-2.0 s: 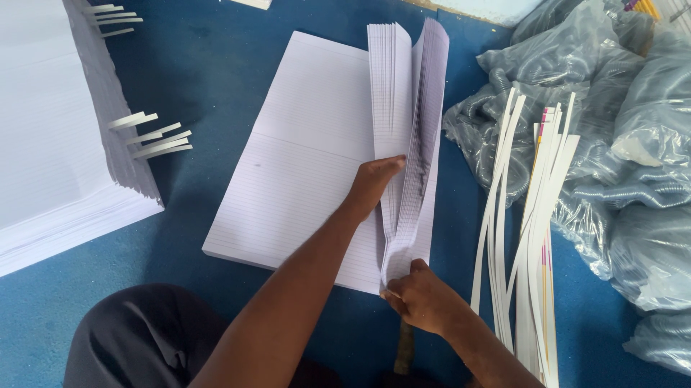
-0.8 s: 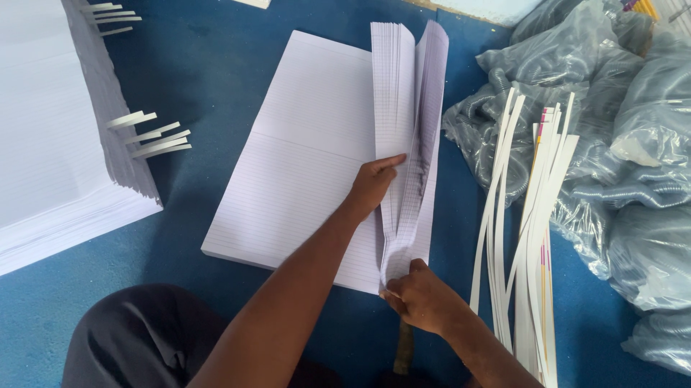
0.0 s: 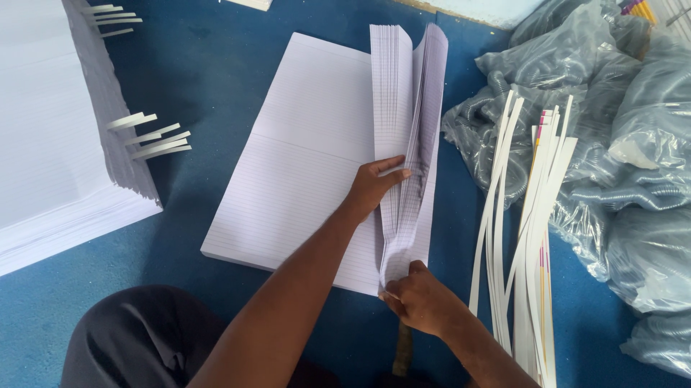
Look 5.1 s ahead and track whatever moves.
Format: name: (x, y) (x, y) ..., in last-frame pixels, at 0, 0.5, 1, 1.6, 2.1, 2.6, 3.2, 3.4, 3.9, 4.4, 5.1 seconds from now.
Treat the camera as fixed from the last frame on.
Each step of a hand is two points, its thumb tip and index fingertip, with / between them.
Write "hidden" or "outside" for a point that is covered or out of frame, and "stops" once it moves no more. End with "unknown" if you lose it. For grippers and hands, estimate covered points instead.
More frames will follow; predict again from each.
left hand: (409, 174)/(404, 158) (400, 171)/(395, 143) (410, 174)/(405, 160) (407, 175)/(404, 161) (397, 175)/(409, 164) (412, 177)/(409, 163) (401, 174)/(401, 137) (399, 177)/(411, 165) (414, 179)/(410, 165) (407, 176)/(406, 156) (417, 181)/(414, 170)

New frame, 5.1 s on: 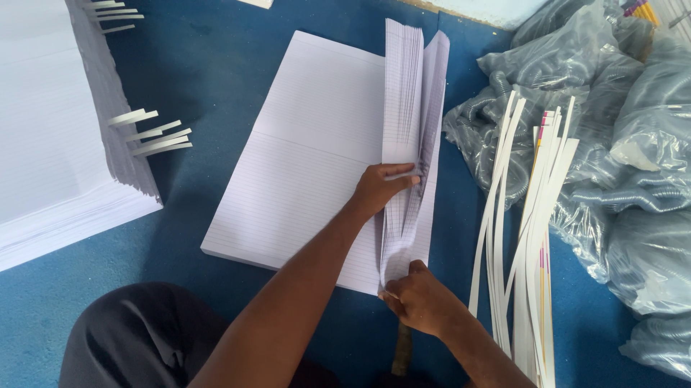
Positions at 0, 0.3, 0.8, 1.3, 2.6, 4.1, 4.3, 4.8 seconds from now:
left hand: (418, 180)/(415, 169) (416, 180)/(414, 169) (404, 180)/(411, 153) (420, 182)/(416, 170) (420, 178)/(415, 171) (425, 186)/(415, 173) (421, 186)/(416, 173) (417, 185)/(416, 167)

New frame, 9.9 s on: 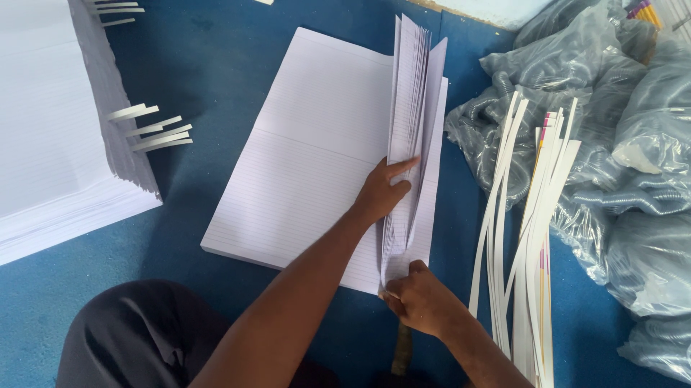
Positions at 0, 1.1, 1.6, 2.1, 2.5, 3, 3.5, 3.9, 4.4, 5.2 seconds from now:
bundle of white ruled paper sheets: (352, 152) (351, 153) (352, 154) (351, 155) (350, 156) (351, 155) (350, 158) (349, 160) (341, 160) (351, 167)
left hand: (406, 185)/(418, 160) (423, 193)/(417, 174) (417, 190)/(414, 175) (413, 190)/(414, 175) (413, 190)/(414, 175) (413, 189)/(414, 176) (422, 186)/(419, 173) (430, 194)/(411, 142) (433, 203)/(412, 154) (406, 192)/(403, 194)
right hand: (385, 304)/(391, 300) (385, 306)/(392, 303) (381, 307)/(407, 312) (410, 242)/(413, 243) (422, 243)/(418, 256) (415, 248)/(418, 252) (423, 231)/(415, 240) (398, 251)/(421, 239) (408, 255)/(420, 238) (421, 255)/(427, 239)

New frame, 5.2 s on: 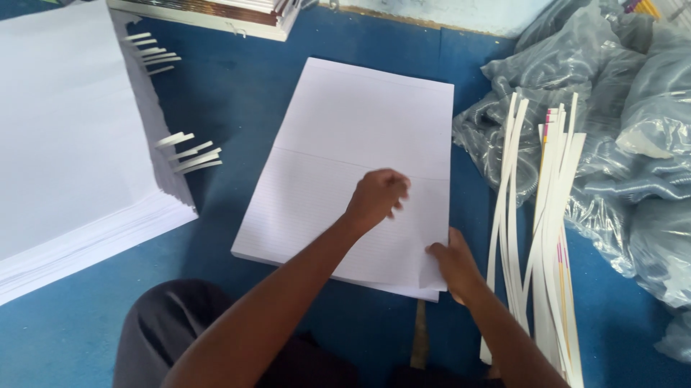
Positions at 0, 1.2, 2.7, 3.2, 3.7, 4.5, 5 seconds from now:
bundle of white ruled paper sheets: (358, 168) (360, 171) (361, 168) (268, 131) outside outside outside
left hand: (409, 185)/(408, 188) (245, 209)/(254, 212) (269, 184)/(263, 162) (129, 177)/(127, 141) outside unknown
right hand: (431, 244)/(438, 230) (431, 248)/(432, 241) (443, 228)/(448, 208) (403, 204)/(400, 172) (230, 198)/(226, 147) outside outside

